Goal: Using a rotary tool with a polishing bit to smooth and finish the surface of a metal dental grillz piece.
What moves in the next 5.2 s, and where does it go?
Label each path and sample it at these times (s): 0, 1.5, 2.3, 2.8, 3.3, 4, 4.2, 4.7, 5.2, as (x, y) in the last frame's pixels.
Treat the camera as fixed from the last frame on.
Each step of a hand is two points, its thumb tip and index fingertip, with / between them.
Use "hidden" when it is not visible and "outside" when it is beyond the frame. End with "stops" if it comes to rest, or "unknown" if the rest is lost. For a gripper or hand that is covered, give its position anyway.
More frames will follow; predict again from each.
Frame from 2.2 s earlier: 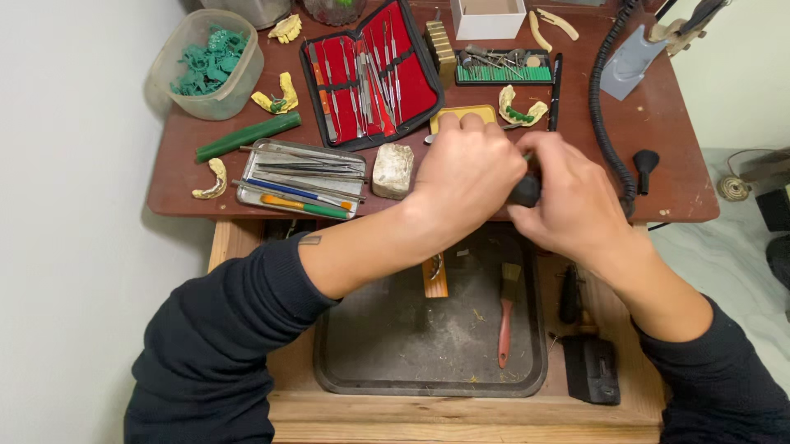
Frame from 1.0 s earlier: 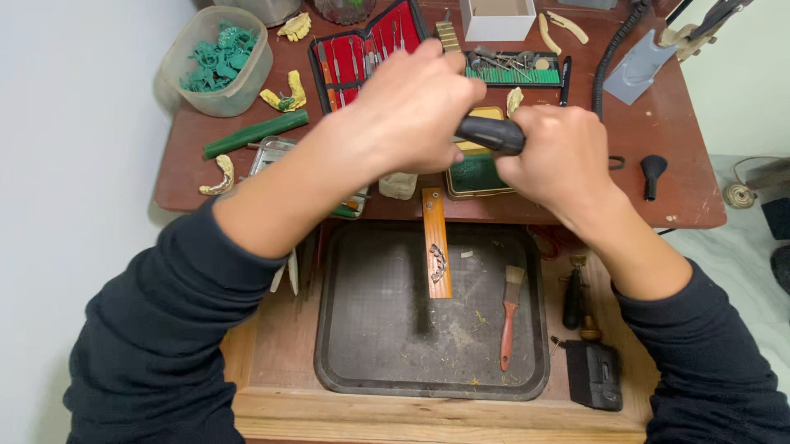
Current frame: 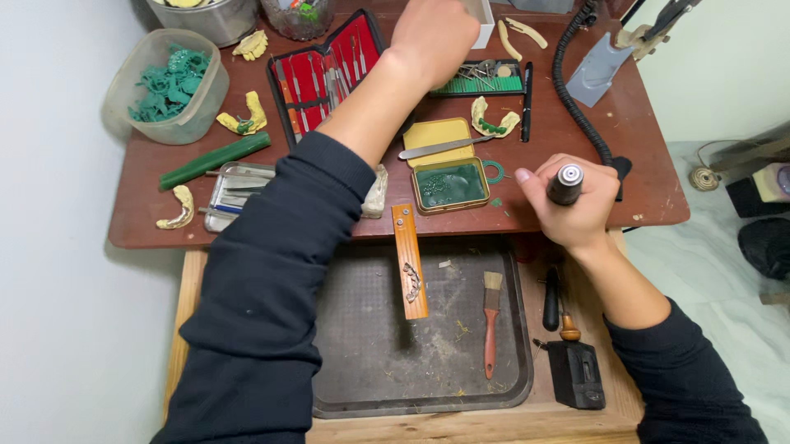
black rotary tool handpiece: (567, 185) (540, 216) (495, 256) (493, 258) (490, 260) (497, 276) (497, 277) (492, 327) (510, 289)
gray cylindrical polishing bit: hidden (442, 117) (391, 277) (389, 294) (394, 301) (391, 314) hidden hidden hidden
left hand: (445, 36)/(451, 46) (441, 120)/(455, 106) (380, 288)/(363, 276) (383, 316)/(375, 325) (395, 317)/(377, 308) (395, 335)/(375, 313) (383, 296)/(412, 283) (518, 359)/(503, 295) (545, 312)/(524, 261)
right hand: (520, 168)/(540, 193) (501, 195)/(527, 216) (468, 235)/(498, 251) (465, 239)/(495, 254) (459, 243)/(491, 257) (457, 252)/(488, 264) (457, 256)/(487, 266) (486, 290)/(500, 261) (485, 259)/(492, 264)

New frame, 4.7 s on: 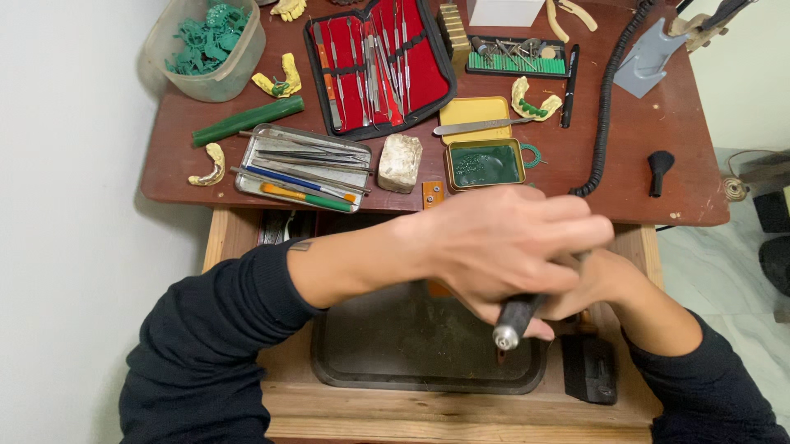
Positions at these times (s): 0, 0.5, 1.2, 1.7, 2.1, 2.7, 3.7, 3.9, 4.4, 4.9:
black rotary tool handpiece: (521, 308) (549, 270) (542, 318) (535, 342) (561, 263) (534, 312) (554, 267) (561, 254) (544, 264) (535, 267)
gray cylindrical polishing bit: hidden hidden hidden hidden hidden hidden hidden (495, 226) (518, 253) hidden
left hand: (555, 339)/(544, 275) (596, 292)/(573, 240) (558, 316)/(540, 281) (545, 334)/(541, 306) (609, 309)/(545, 239) (549, 317)/(523, 281) (493, 238)/(558, 197) (494, 247)/(547, 164) (490, 264)/(496, 242) (494, 276)/(509, 263)
right hand: (513, 272)/(530, 245) (521, 238)/(527, 245) (521, 288)/(529, 277) (471, 235)/(491, 234) (501, 217)/(509, 233) (533, 245)/(546, 243) (505, 282)/(549, 282) (512, 259)/(557, 270) (500, 259)/(485, 242) (501, 253)/(554, 265)

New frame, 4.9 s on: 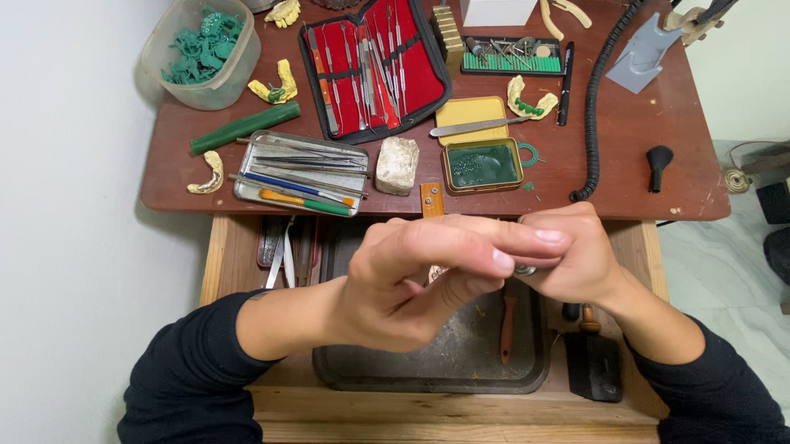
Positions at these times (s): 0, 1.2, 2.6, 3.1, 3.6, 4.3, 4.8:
black rotary tool handpiece: (533, 265) (554, 334) (533, 264) (599, 216) (573, 234) (560, 220) (561, 210)
gray cylindrical polishing bit: hidden (555, 395) (442, 346) (485, 242) (463, 265) (456, 247) (459, 244)
left hand: (489, 277)/(502, 264) (546, 357)/(608, 337) (520, 317)/(518, 270) (450, 300)/(447, 229) (428, 272)/(431, 248) (437, 283)/(444, 249) (434, 270)/(443, 249)
right hand: (500, 252)/(552, 263) (533, 317)/(513, 275) (573, 292)/(514, 250) (563, 246)/(550, 211) (516, 276)/(509, 240) (492, 256)/(489, 231) (491, 243)/(491, 228)

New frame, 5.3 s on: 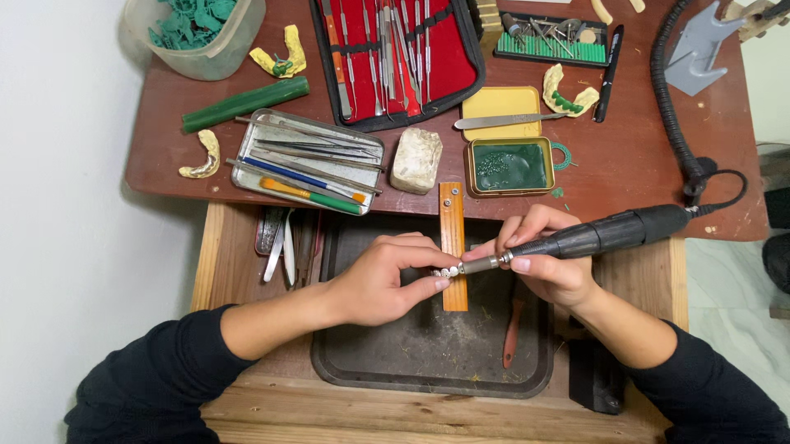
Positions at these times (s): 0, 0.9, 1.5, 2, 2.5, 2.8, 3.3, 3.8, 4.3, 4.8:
black rotary tool handpiece: (600, 236) hidden hidden hidden hidden outside (655, 240) (605, 247) stops
gray cylindrical polishing bit: (480, 264) hidden hidden hidden hidden outside (501, 237) (478, 266) (477, 275) (480, 279)
silver metal dental grillz: (448, 271) (454, 271) (450, 271) (451, 271) (448, 257) (429, 234) (439, 261) (442, 267) (441, 278) (443, 282)
left hand: (449, 280)/(463, 268) (453, 283)/(464, 268) (449, 283)/(462, 268) (449, 283)/(461, 268) (444, 268)/(457, 254) (430, 251)/(439, 230) (447, 271)/(451, 256) (451, 277)/(456, 264) (455, 288)/(459, 272) (453, 290)/(456, 276)

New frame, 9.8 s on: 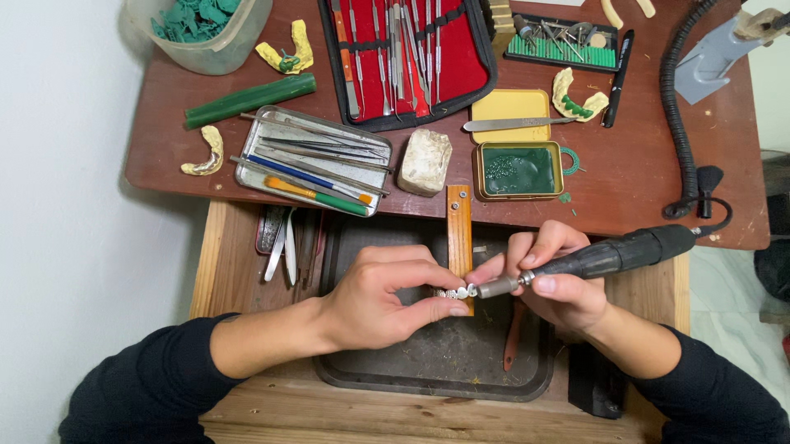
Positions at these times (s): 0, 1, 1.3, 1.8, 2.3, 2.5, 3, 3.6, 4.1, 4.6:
gray cylindrical polishing bit: (497, 287) (492, 287) (494, 292) (495, 288) (498, 289) (494, 293) (493, 293) (493, 292) (494, 296) (498, 311)
silver metal dental grillz: (458, 292) (454, 293) (457, 292) (456, 291) (456, 290) (456, 291) (458, 294) (459, 296) (462, 301) (466, 310)
left hand: (464, 305)/(465, 289) (465, 307)/(466, 291) (465, 304)/(465, 288) (465, 305)/(465, 289) (466, 303)/(466, 287) (467, 304)/(465, 288) (468, 308)/(465, 290) (468, 312)/(466, 292) (466, 315)/(466, 298) (467, 323)/(465, 306)
right hand: (539, 288)/(531, 270) (533, 283)/(526, 268) (534, 289)/(527, 272) (534, 292)/(528, 274) (540, 288)/(530, 272) (536, 290)/(527, 274) (537, 290)/(525, 273) (536, 288)/(524, 272) (534, 292)/(522, 275) (535, 304)/(521, 284)

